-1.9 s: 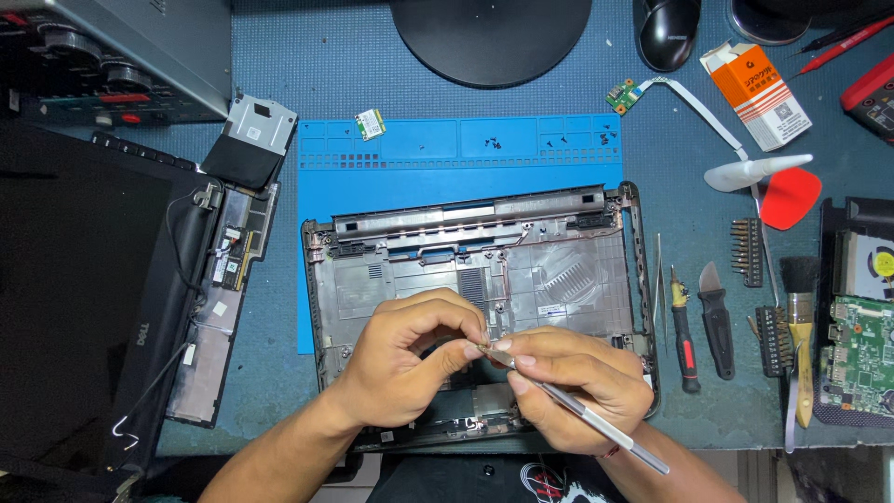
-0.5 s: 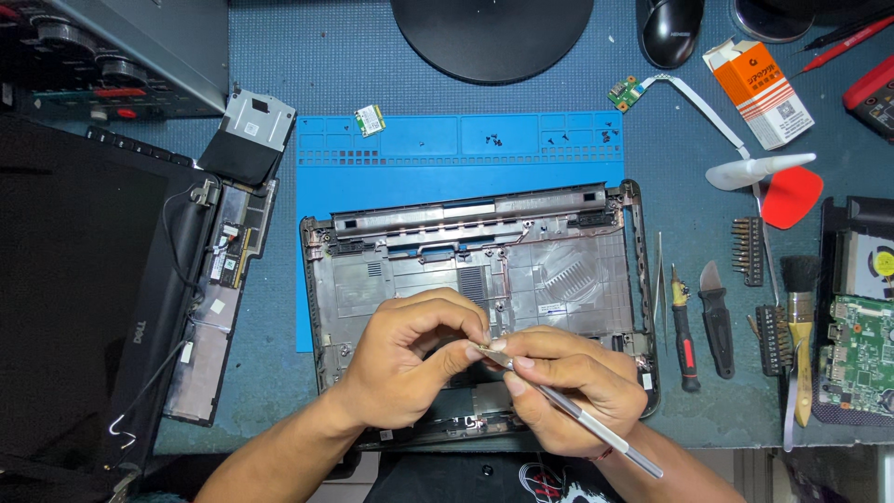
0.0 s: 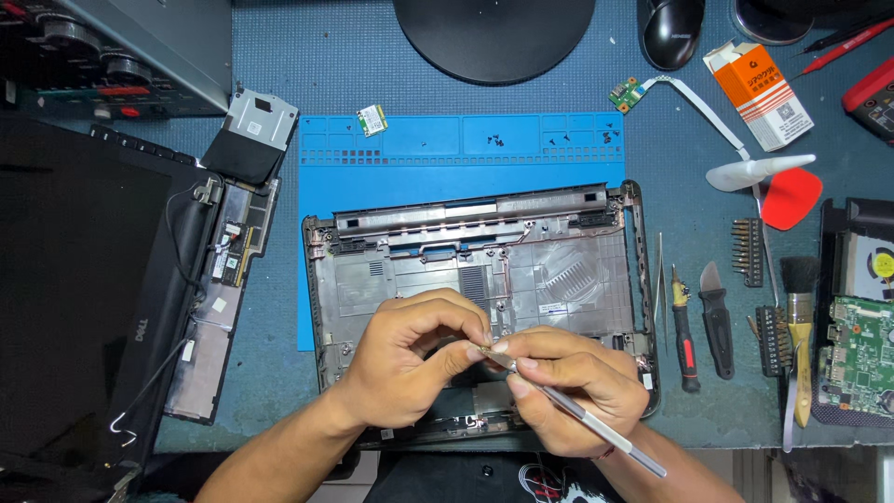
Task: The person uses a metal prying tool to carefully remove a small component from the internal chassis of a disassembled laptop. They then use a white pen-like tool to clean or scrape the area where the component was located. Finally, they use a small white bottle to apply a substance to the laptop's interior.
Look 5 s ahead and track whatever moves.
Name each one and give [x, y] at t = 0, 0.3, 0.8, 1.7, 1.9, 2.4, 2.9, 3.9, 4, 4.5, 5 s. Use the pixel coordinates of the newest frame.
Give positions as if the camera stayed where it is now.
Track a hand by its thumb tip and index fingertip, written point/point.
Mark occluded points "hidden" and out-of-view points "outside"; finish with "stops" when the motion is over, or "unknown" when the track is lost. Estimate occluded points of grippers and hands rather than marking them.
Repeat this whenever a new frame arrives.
silver craft knife: [573, 409] [574, 407] [566, 401] [577, 381] [583, 378] [583, 382] [585, 382] [581, 387] [583, 387] [589, 383] [591, 381]
right hand: [515, 380]/[522, 366] [516, 376]/[519, 364] [510, 367]/[516, 358] [496, 343]/[493, 336] [501, 347]/[496, 341] [503, 351]/[497, 339] [501, 349]/[497, 342] [506, 352]/[496, 341] [507, 354]/[493, 338] [506, 351]/[501, 340] [508, 350]/[503, 341]

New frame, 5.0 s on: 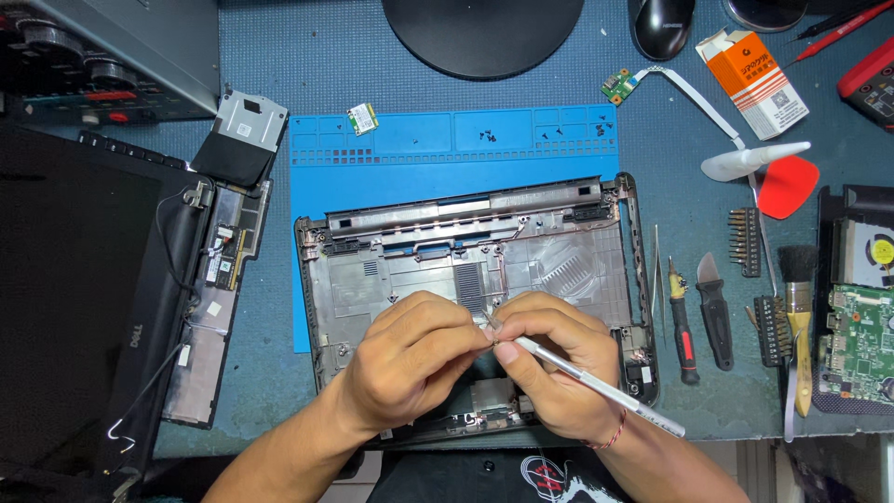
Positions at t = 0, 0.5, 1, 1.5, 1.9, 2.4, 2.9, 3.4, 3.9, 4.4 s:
silver craft knife: [585, 376] [586, 377] [585, 380] [580, 380] [575, 406] [577, 400] [573, 399] [567, 404] [581, 400] [586, 398]
tiny metal component: [494, 341] [495, 341] [495, 340] [492, 340] [477, 339] [478, 342] [476, 340] [475, 336] [478, 349] [482, 354]
left hand: [481, 346]/[488, 334] [483, 345]/[486, 334] [489, 351]/[488, 337] [477, 346]/[481, 332] [461, 336]/[471, 329] [460, 342]/[471, 331] [467, 340]/[475, 330] [471, 335]/[473, 329] [466, 347]/[478, 340] [470, 357]/[481, 348]
right hand: [501, 346]/[497, 338] [502, 345]/[494, 337] [506, 343]/[493, 336] [507, 344]/[501, 314] [505, 369]/[510, 356] [508, 363]/[510, 355] [501, 362]/[507, 353] [502, 360]/[505, 353] [513, 371]/[515, 361] [518, 376]/[516, 364]

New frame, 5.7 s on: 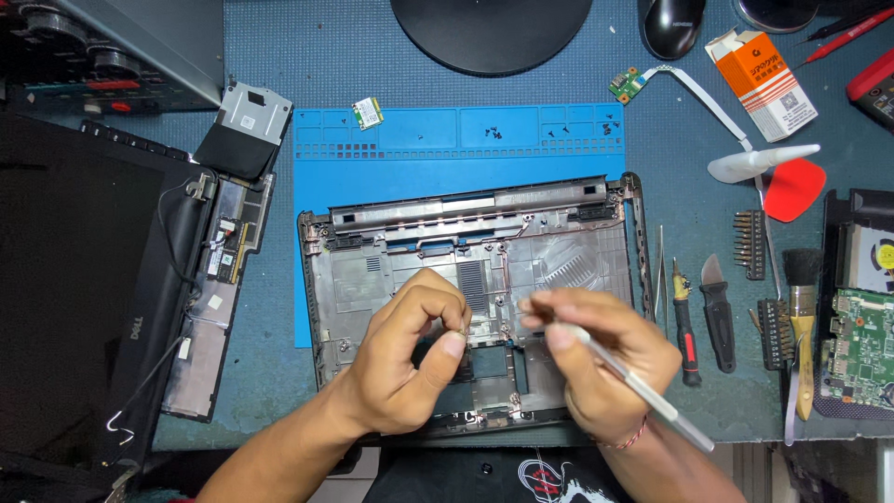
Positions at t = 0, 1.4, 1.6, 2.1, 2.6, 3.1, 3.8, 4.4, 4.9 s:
silver craft knife: [623, 372] [577, 366] [578, 368] [581, 363] [584, 371] [581, 373] [575, 405] [549, 422] [530, 420]
tiny metal component: [462, 333] [497, 332] [498, 332] [493, 337] [497, 339] [494, 340] [480, 341] [473, 334] [458, 322]
left hand: [455, 336]/[460, 335] [484, 331]/[487, 326] [487, 334]/[491, 326] [476, 341]/[484, 333] [485, 342]/[489, 328] [482, 345]/[481, 335] [466, 334]/[469, 325] [464, 338]/[465, 321] [449, 333]/[450, 319]
right hand: [553, 330]/[559, 313] [500, 334]/[497, 326] [502, 330]/[499, 324] [497, 343]/[491, 335] [505, 342]/[498, 336] [503, 342]/[492, 330] [523, 370]/[510, 352] [495, 371]/[503, 367] [479, 368]/[486, 367]

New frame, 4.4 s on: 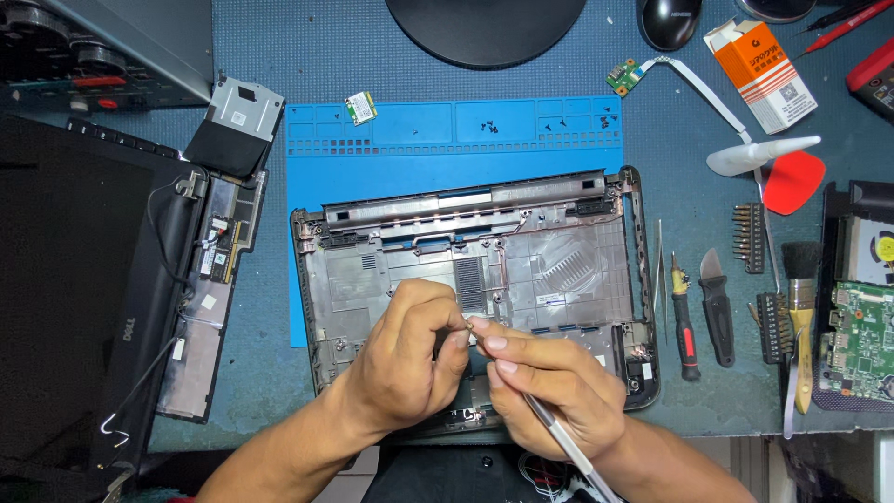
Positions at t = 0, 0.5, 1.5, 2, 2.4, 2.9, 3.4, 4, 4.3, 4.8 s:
silver craft knife: [548, 421] [529, 419] [530, 418] [536, 417] [531, 417] [526, 417] [532, 420] [529, 421] [521, 425] [536, 420]
tiny metal component: [469, 333] [455, 321] [456, 325] [457, 327] [457, 327] [457, 326] [457, 329] [457, 331] [457, 332] [464, 331]
right hand: [493, 370]/[501, 365] [477, 366]/[483, 365] [475, 367]/[484, 362] [481, 371]/[492, 371] [468, 373]/[482, 363] [464, 364]/[476, 361] [465, 366]/[478, 361] [465, 372]/[480, 365] [462, 369]/[476, 364] [475, 372]/[490, 364]

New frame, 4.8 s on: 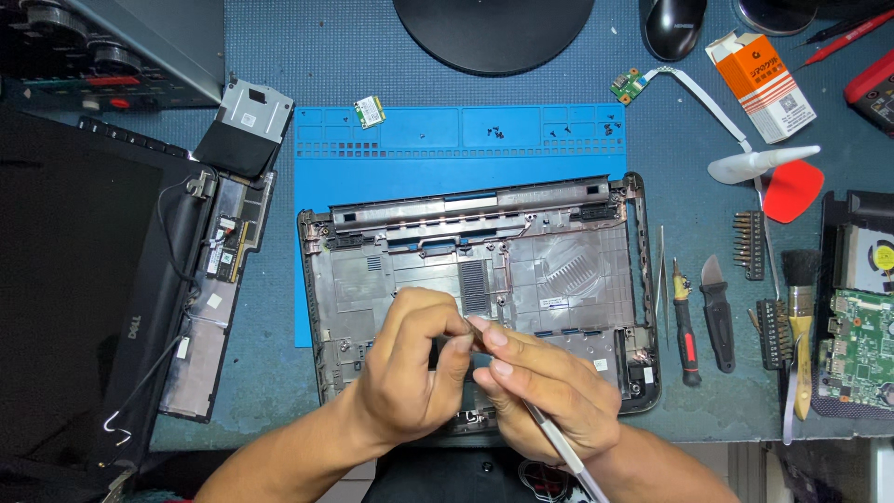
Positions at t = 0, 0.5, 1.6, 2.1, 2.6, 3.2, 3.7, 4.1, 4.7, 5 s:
silver craft knife: [542, 421] [584, 368] [560, 353] [569, 366] [553, 395] [551, 396] [544, 395] [546, 395] [555, 395] [562, 395]
left hand: [460, 339]/[463, 326] [450, 338]/[453, 324] [478, 329]/[478, 317] [467, 334]/[471, 324] [459, 324]/[464, 322] [463, 330]/[469, 324] [464, 332]/[469, 326] [463, 332]/[468, 328] [467, 335]/[471, 331] [476, 342]/[479, 338]
right hand: [481, 373]/[497, 364] [593, 363]/[498, 300] [495, 326]/[489, 319] [540, 344]/[500, 312] [501, 363]/[509, 343] [500, 362]/[503, 343] [494, 362]/[499, 345] [496, 365]/[502, 347] [506, 367]/[507, 352] [514, 367]/[515, 350]

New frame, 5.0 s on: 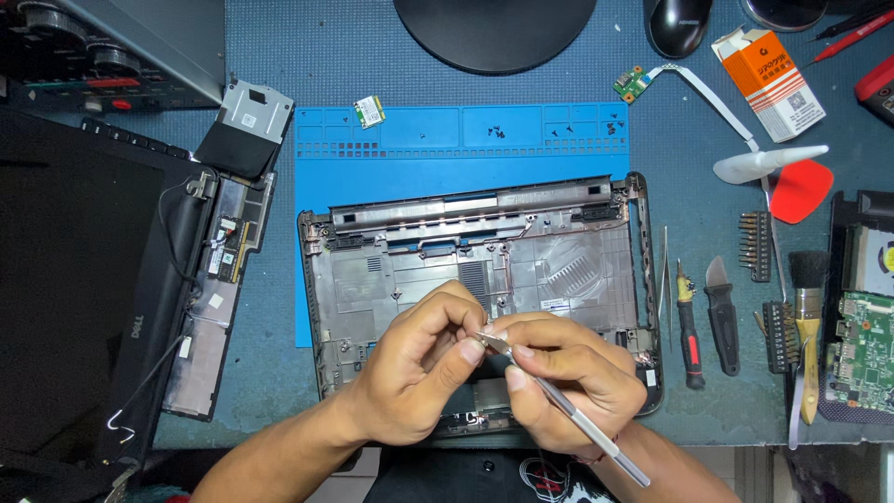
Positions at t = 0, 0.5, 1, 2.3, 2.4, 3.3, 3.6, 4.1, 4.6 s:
silver craft knife: [562, 402] [580, 408] [575, 406] [592, 259] stops
metal tweezers: [665, 278] [665, 278] [665, 278] [665, 278] [665, 278] [665, 278] [665, 278] [389, 229] [435, 242]
tiny metal component: [481, 338] [475, 341] [477, 343] [444, 305] [426, 291] [324, 345] [330, 362] hidden hidden
left hand: [475, 346]/[479, 342] [462, 340]/[468, 333] [467, 350]/[474, 339] [427, 314]/[430, 314] [408, 296]/[412, 298] [323, 348]/[332, 342] [324, 365]/[331, 367] [362, 368]/[366, 376] [356, 341]/[363, 341]
right hand: [514, 372]/[515, 354] [535, 371]/[540, 355] [526, 361]/[529, 360] [461, 304]/[453, 300] [442, 296]/[434, 296] [321, 343]/[311, 348] [457, 229]/[459, 220] [385, 265]/[403, 258] [372, 303]/[369, 253]

